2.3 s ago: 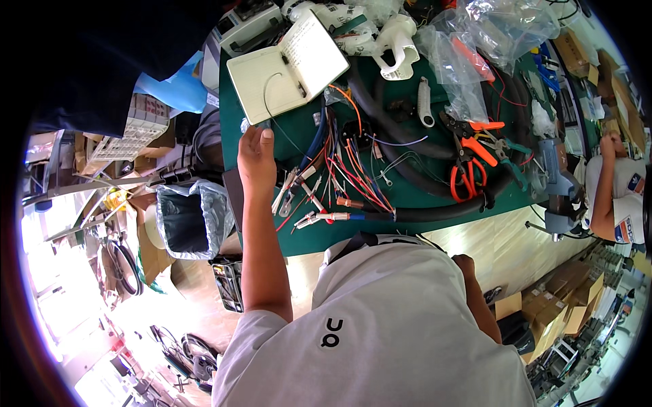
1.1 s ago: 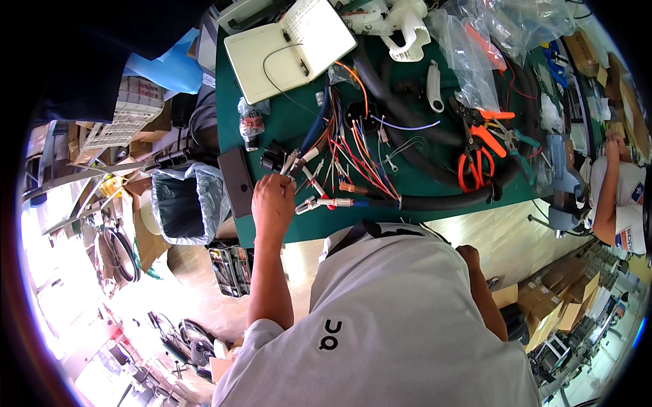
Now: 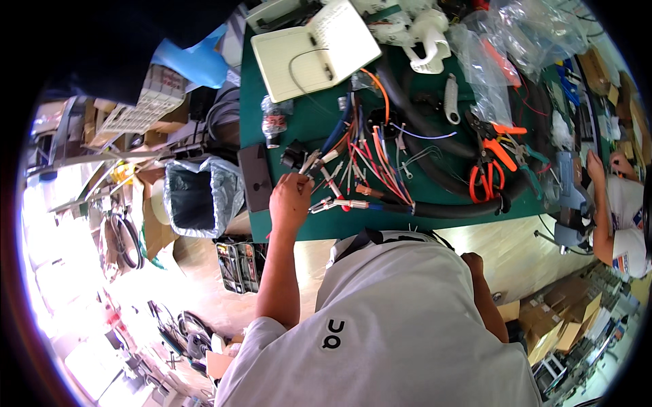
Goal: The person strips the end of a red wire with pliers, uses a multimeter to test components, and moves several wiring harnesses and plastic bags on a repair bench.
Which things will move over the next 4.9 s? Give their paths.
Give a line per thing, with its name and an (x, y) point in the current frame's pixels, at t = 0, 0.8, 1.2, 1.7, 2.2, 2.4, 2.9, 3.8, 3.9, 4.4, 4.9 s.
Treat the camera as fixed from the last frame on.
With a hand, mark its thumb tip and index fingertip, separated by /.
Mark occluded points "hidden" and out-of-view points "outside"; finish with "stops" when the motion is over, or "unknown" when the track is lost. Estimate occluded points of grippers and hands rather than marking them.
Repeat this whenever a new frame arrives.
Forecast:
thin red wire: (317, 187) (288, 219) (286, 219) (287, 217) stops
left hand: (308, 182)/(304, 182) (275, 262)/(276, 263) (273, 244)/(275, 247) (272, 253)/(272, 255) (279, 253)/(279, 253) (279, 246)/(279, 247) (266, 235)/(263, 237) (298, 249)/(291, 248) (310, 252)/(303, 252) (328, 254)/(318, 254) (316, 269)/(307, 267)
right hand: (461, 260)/(462, 263) (433, 188)/(441, 194) (430, 183)/(440, 190) (431, 177)/(442, 186) (441, 173)/(450, 186) (484, 180)/(479, 195) (473, 224)/(477, 223) (439, 213)/(437, 213) (438, 213)/(436, 213) (432, 220)/(430, 218) (424, 236)/(422, 234)

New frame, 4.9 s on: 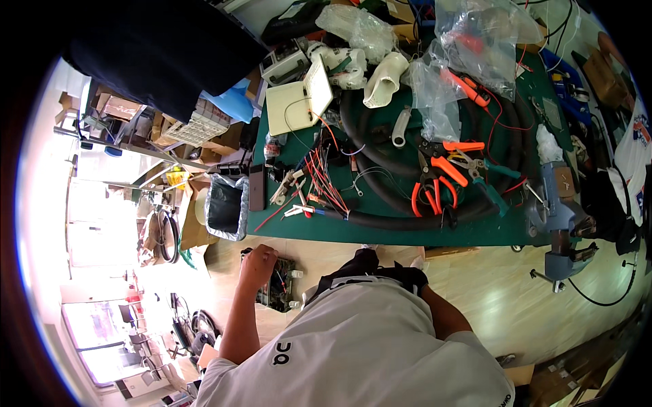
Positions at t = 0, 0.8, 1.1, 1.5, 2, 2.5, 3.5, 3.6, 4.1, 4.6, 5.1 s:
red and white cigarette pack: hidden hidden hidden hidden hidden hidden hidden hidden (405, 311) (447, 295) (292, 207)
thin red wire: (274, 215) (274, 215) (278, 209) (266, 199) stops
left hand: (274, 252)/(271, 253) (277, 251)/(273, 252) (275, 231)/(272, 231) (271, 203)/(269, 203) (270, 191)/(268, 191) (259, 194)/(258, 194) (273, 188)/(274, 186) (276, 187)/(277, 185) (283, 188)/(284, 185) (289, 193)/(291, 189) (289, 208)/(298, 197)
right hand: (405, 265)/(406, 265) (397, 254)/(399, 254) (395, 250)/(398, 250) (396, 247)/(400, 248) (399, 248)/(404, 249) (394, 263)/(399, 264) (411, 308)/(416, 313) (410, 307)/(414, 311) (409, 297)/(410, 302) (458, 295)/(463, 290) (381, 184)/(387, 175)

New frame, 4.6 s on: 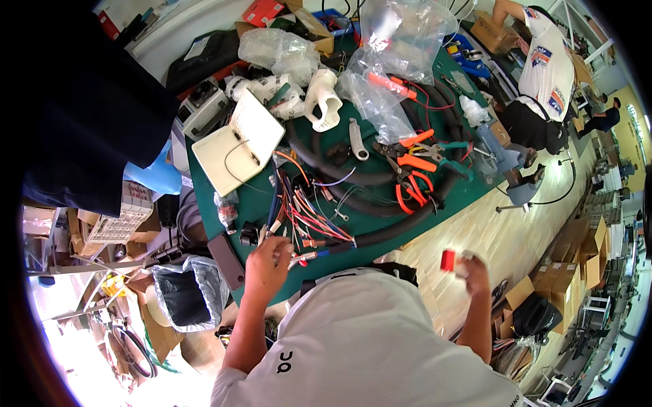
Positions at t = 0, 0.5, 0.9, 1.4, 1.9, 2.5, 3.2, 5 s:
red and white cigarette pack: (454, 263) (313, 260) (280, 282) (275, 292) (264, 304) (318, 337) (318, 387) outside
small lighter: (326, 192) (326, 192) (329, 193) (329, 194) (332, 189) (407, 202) (310, 386) outside
left hand: (290, 248)/(286, 243) (312, 262)/(310, 247) (278, 281)/(275, 273) (273, 290)/(270, 284) (261, 303)/(259, 296) (317, 337)/(310, 332) (320, 389)/(313, 384) outside
right hand: (465, 257)/(463, 252) (373, 199)/(372, 189) (341, 197)/(337, 193) (341, 204)/(338, 188) (346, 189)/(348, 185) (413, 188)/(414, 183) (319, 388)/(308, 374) outside

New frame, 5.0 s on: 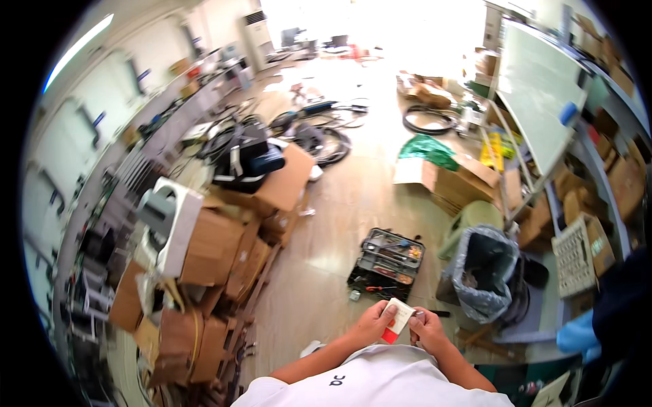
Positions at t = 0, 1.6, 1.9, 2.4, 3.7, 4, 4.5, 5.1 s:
red and white cigarette pack: (396, 319) hidden hidden outside hidden hidden hidden hidden
left hand: (393, 308)/(396, 312) (462, 344)/(455, 351) (493, 379)/(482, 383) outside outside outside outside outside
right hand: (403, 320)/(401, 317) outside outside outside/(355, 406) outside outside outside outside

